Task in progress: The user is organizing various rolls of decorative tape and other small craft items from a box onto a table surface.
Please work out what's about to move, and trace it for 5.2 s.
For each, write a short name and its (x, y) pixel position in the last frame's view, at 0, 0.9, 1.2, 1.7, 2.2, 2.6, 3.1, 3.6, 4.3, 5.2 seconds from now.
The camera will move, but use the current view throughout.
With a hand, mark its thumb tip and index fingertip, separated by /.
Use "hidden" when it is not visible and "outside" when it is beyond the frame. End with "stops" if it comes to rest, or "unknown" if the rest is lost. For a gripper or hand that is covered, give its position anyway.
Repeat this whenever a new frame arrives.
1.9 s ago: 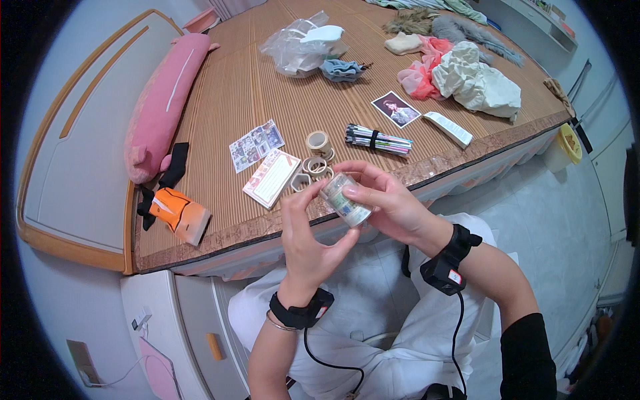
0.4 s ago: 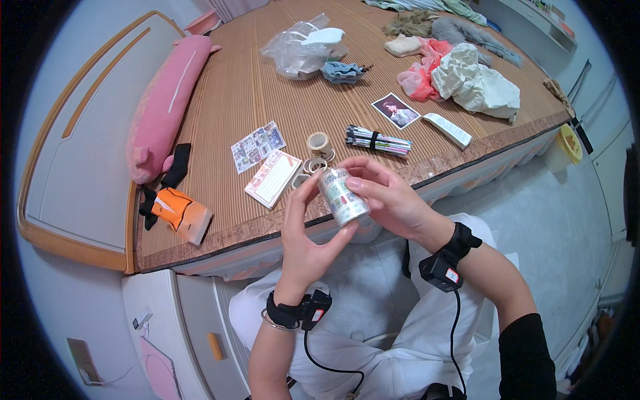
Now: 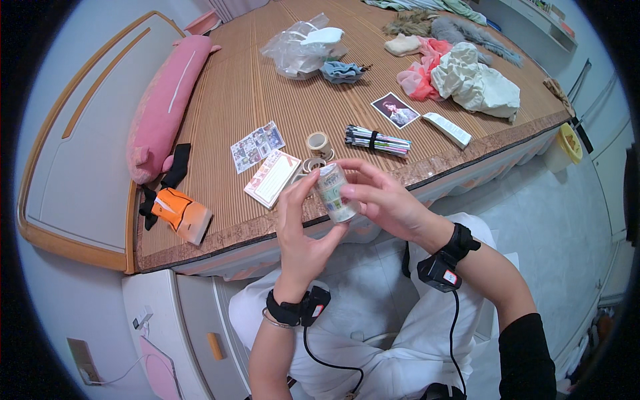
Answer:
cylindrical pack of patterned tape: (337, 193) (358, 158) (349, 167) (343, 156) stops
white and green washi tape roll: (314, 165) (314, 165) (316, 165) (317, 162) (336, 179) (340, 177) (340, 180) (340, 182) (331, 178) (336, 176)
wide beige tape roll: (318, 142) (318, 142) (318, 142) (310, 131) (328, 80) stops
left hand: (342, 222)/(317, 173) (305, 195)/(282, 169) (325, 183)/(315, 161) (324, 182)/(320, 174) (338, 204)/(318, 170) (335, 203)/(324, 178) (332, 203)/(327, 184) (339, 210)/(337, 183) (321, 195)/(314, 175) (323, 194)/(324, 178)
right hand: (346, 188)/(333, 167) (356, 175)/(359, 142) (349, 186)/(351, 155) (360, 179)/(366, 137) (345, 202)/(335, 166) (347, 200)/(344, 165) (344, 200)/(341, 169) (341, 201)/(339, 173) (349, 194)/(334, 168) (344, 193)/(340, 163)

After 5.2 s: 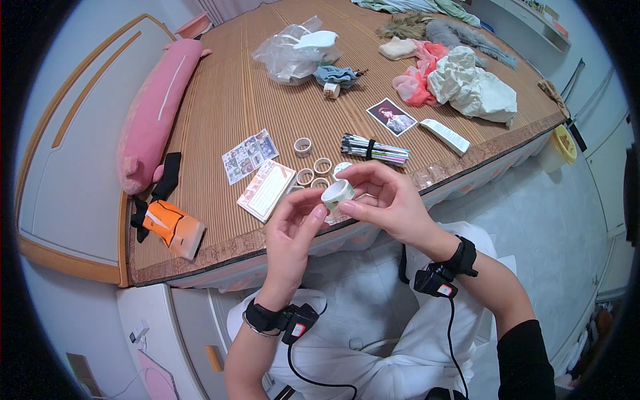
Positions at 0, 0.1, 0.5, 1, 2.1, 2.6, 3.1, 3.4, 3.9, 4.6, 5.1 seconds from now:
white and green washi tape roll: (337, 195) (338, 197) (336, 200) (335, 204) (338, 205) (338, 205) (345, 206) (339, 208) stops
left hand: (321, 210)/(322, 192) (328, 214)/(323, 193) (328, 220)/(326, 206) (328, 218)/(326, 209) (330, 222)/(335, 207) (334, 221)/(338, 208) (336, 224)/(340, 211) (333, 224)/(336, 211) stops
right hand: (344, 209)/(339, 177) (344, 210)/(337, 181) (347, 201)/(330, 181) (347, 216)/(335, 188) (350, 195)/(328, 201) (345, 200)/(335, 194) (354, 188)/(338, 207) (343, 200)/(334, 196) (351, 191)/(335, 196) stops

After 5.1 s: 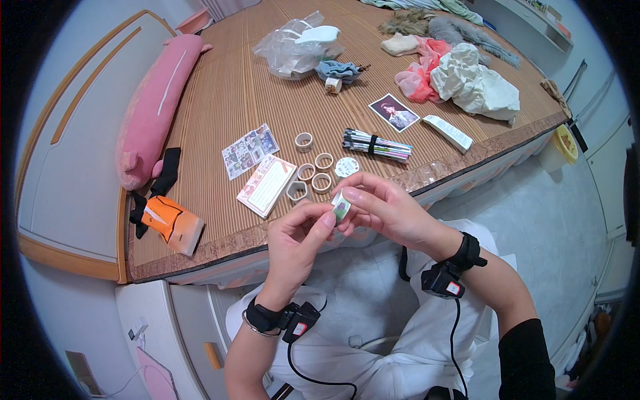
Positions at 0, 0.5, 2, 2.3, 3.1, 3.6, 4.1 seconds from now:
white and green washi tape roll: (340, 207) (339, 206) (343, 201) (344, 204) (343, 209) (357, 210) (342, 201)
left hand: (330, 219)/(335, 209) (328, 216)/(335, 208) (328, 216)/(326, 206) (326, 217)/(324, 208) (327, 218)/(324, 211) (342, 227)/(338, 222) (326, 214)/(327, 214)
right hand: (350, 191)/(334, 194) (348, 191)/(336, 192) (348, 190)/(351, 195) (350, 192)/(350, 197) (345, 196)/(353, 207) (346, 187)/(362, 214) (360, 198)/(360, 192)

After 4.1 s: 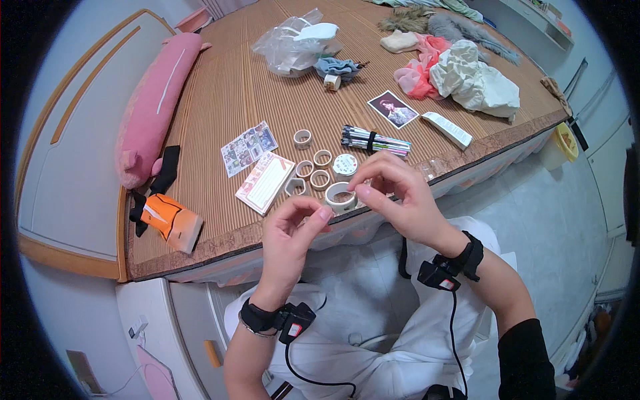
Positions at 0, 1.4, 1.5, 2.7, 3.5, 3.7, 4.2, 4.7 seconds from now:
white and green washi tape roll: (340, 197) (354, 207) (354, 207) (354, 209) (358, 212) (361, 213) (361, 211) (356, 199)
left hand: (324, 211)/(325, 210) (341, 219)/(335, 202) (339, 218)/(335, 203) (337, 218)/(332, 211) (338, 223)/(332, 218) (341, 223)/(335, 218) (340, 221)/(336, 216) (333, 206)/(329, 203)
right hand: (357, 194)/(357, 188) (358, 223)/(352, 206) (358, 224)/(352, 206) (354, 221)/(346, 207) (356, 224)/(349, 211) (356, 224)/(352, 213) (355, 222)/(353, 211) (348, 210)/(350, 199)

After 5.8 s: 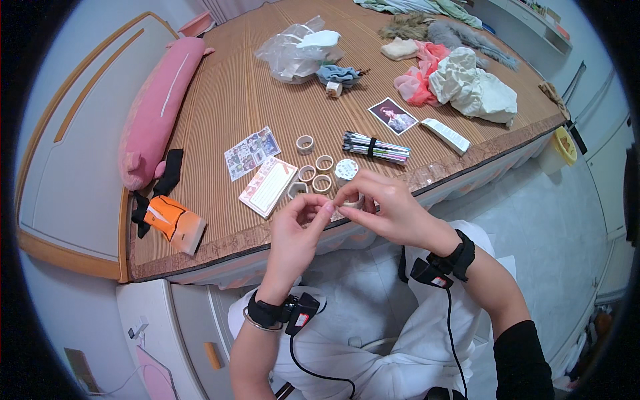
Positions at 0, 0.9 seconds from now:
white and green washi tape roll: (351, 202) (295, 222)
left hand: (331, 207)/(331, 204) (279, 194)/(267, 185)
right hand: (346, 213)/(341, 203) (300, 228)/(298, 210)

